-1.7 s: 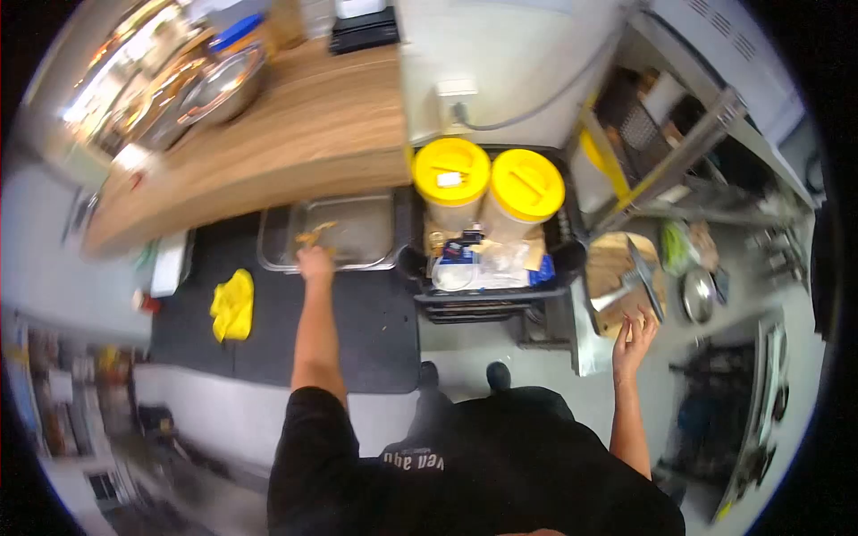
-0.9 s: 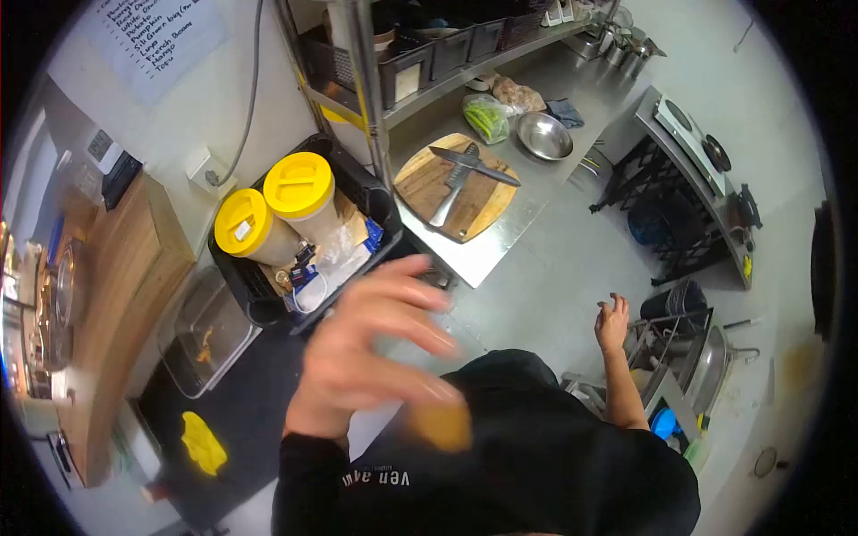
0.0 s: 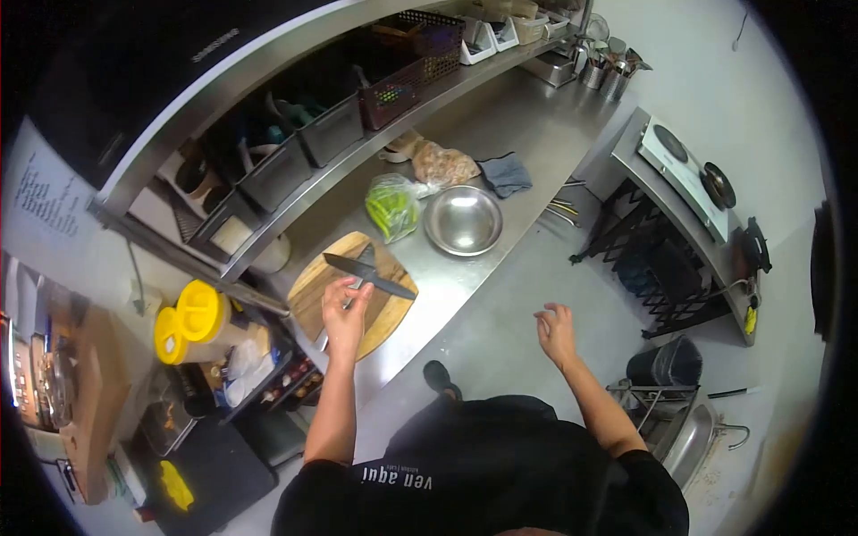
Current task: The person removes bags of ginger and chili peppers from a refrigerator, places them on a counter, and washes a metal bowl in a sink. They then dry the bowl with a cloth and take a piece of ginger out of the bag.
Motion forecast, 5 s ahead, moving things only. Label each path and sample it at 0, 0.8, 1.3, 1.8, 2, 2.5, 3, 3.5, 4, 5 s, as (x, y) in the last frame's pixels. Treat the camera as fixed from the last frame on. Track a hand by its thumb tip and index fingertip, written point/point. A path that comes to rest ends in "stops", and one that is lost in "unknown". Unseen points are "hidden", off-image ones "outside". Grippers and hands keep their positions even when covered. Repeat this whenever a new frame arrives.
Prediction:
clear plastic bag of ginger: (444, 165) (444, 165) (441, 169) (430, 186) (432, 187) (424, 192) (420, 205) stops
round metal bowl: (463, 221) (463, 221) (488, 200) (506, 183) stops
bag of green chili peppers: (391, 208) (369, 199) (360, 204) stops
left hand: (368, 286)/(362, 294) (369, 210)/(370, 198) (424, 192)/(417, 193) (415, 215)/(411, 216) (415, 230)/(412, 235) (397, 234)/(405, 246) (401, 235)/(388, 240) (404, 232)/(406, 235) (394, 241)/(391, 242) (428, 225)/(426, 219)
right hand: (542, 320)/(540, 312) (499, 165)/(503, 172) (509, 177)/(505, 174) (467, 182)/(454, 178) (423, 222)/(406, 219) (411, 222)/(404, 222) (433, 231)/(427, 231) (436, 216)/(439, 214) (434, 205)/(429, 210) (439, 202)/(433, 201)

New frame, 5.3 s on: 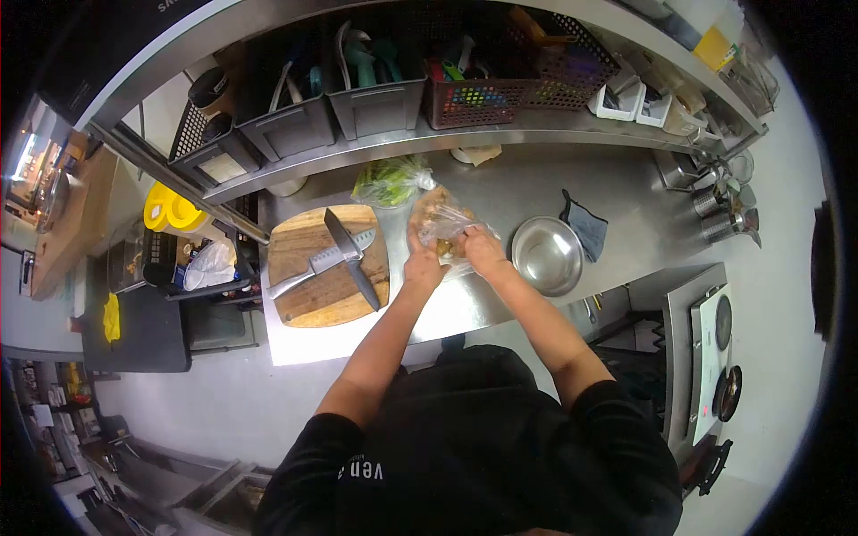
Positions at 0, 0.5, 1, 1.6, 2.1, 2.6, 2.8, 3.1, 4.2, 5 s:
small piece of ginger: hidden hidden hidden hidden hidden hidden hidden (405, 260) (326, 285) (326, 285)
left hand: (443, 263)/(434, 234) (437, 249)/(427, 217) (436, 254)/(429, 226) (419, 255)/(418, 232) (415, 257)/(412, 229) (416, 265)/(410, 237) (418, 263)/(414, 239) (412, 265)/(407, 240) (436, 258)/(445, 250) (454, 253)/(446, 244)
right hand: (465, 241)/(462, 237) (467, 237)/(467, 231) (454, 229)/(455, 228) (438, 249)/(440, 246) (438, 245)/(437, 241) (434, 257)/(427, 242) (429, 259)/(427, 244) (431, 251)/(433, 242) (454, 238)/(449, 235) (458, 295)/(457, 291)

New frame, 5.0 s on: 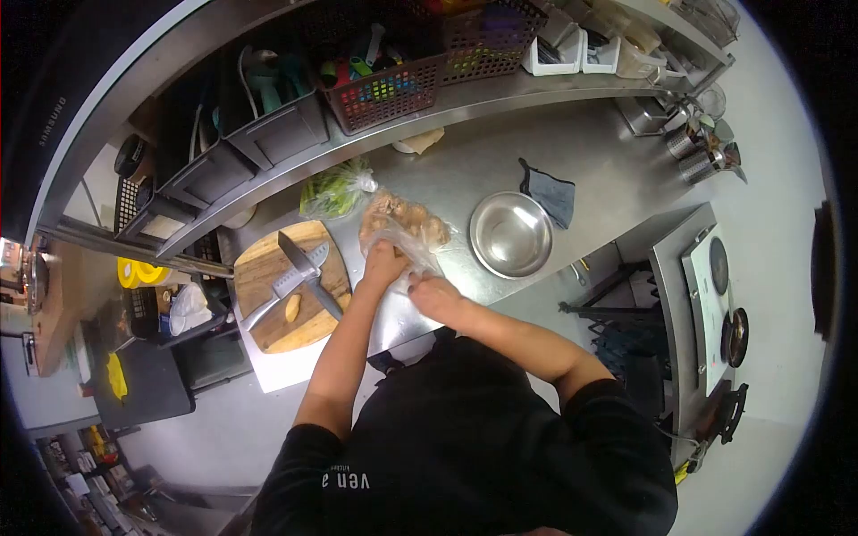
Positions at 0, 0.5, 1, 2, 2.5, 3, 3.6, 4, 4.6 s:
clear plastic bag of ginger: (402, 228) (400, 227) (399, 223) (380, 229) (384, 223) (385, 246) stops
large knobby piece of ginger: hidden (388, 254) (351, 273) (347, 275) (359, 273) (342, 298) (233, 403) (160, 446) (104, 424)
left hand: (407, 252)/(398, 244) (381, 247)/(371, 235) (355, 278)/(348, 258) (349, 288)/(334, 253) (368, 282)/(355, 248) (351, 292)/(337, 281) (172, 470)/(144, 470) (111, 502)/(94, 504) unknown
right hand: (419, 295)/(418, 290) (428, 270)/(429, 265) (399, 263)/(385, 245) (366, 267)/(347, 250) (372, 257)/(354, 238) (351, 316)/(333, 278) (242, 411)/(217, 397) (171, 454)/(146, 437) (111, 428)/(94, 418)

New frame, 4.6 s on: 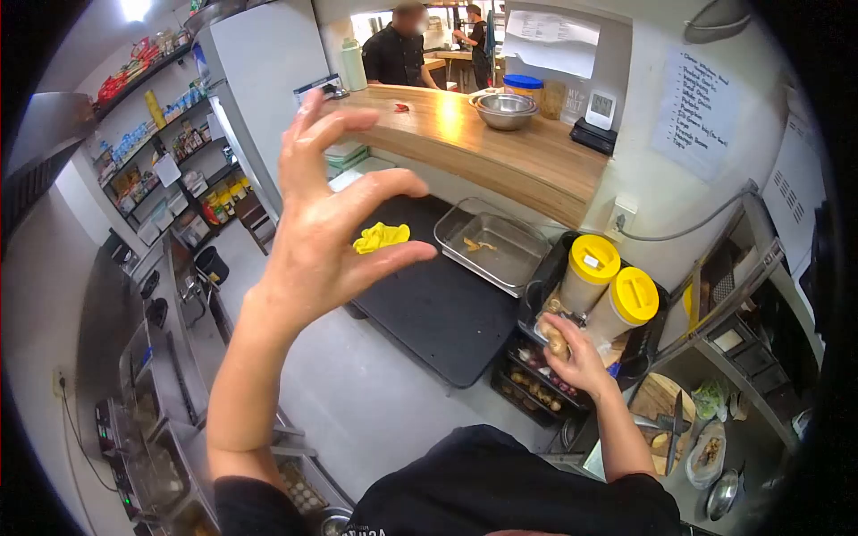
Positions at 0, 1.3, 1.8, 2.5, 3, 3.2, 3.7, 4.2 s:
large knobby piece of ginger: (554, 338) (427, 371) (441, 406) (582, 501) (635, 527) hidden hidden hidden
left hand: (419, 249)/(410, 187) (254, 234)/(276, 222) (259, 240)/(274, 221) (564, 462)/(563, 418) (625, 399)/(604, 369) (665, 403)/(647, 372) (592, 426)/(578, 424) (490, 151)/(470, 130)
right hand: (549, 350)/(549, 313) (429, 378)/(431, 344) (441, 413)/(447, 380) outside (629, 529)/(640, 514) (658, 524)/(669, 512) (684, 484)/(692, 473) (670, 506)/(693, 505)

